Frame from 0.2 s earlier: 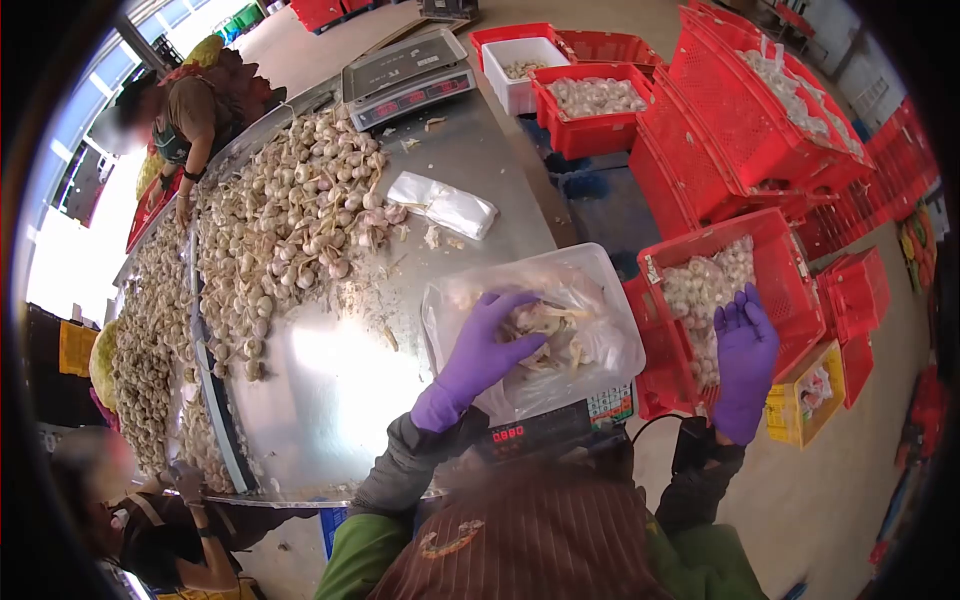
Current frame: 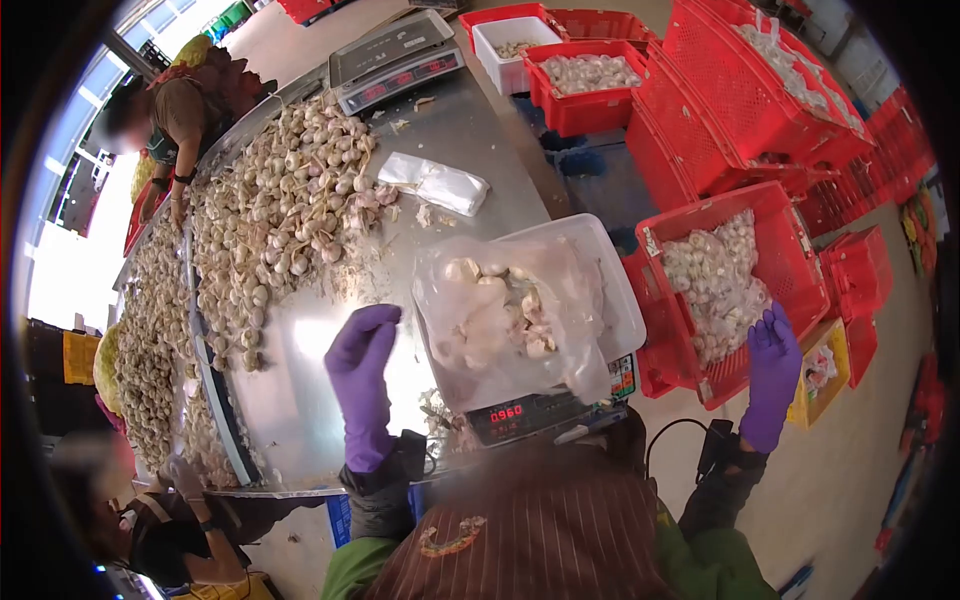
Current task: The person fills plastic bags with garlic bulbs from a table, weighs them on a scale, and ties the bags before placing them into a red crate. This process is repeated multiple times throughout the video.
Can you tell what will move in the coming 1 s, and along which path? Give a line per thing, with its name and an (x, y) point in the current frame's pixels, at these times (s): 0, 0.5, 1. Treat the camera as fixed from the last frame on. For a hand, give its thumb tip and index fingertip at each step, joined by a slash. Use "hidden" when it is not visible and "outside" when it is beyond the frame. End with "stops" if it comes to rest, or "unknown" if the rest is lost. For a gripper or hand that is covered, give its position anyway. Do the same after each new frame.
clear plastic bag of garlic bulbs: (502, 315) (503, 304) (493, 287)
left hand: (391, 329)/(392, 311) (495, 352)/(479, 345) (294, 332)/(324, 358)
right hand: (778, 327)/(777, 306) (568, 364)/(577, 332) (628, 277)/(619, 271)

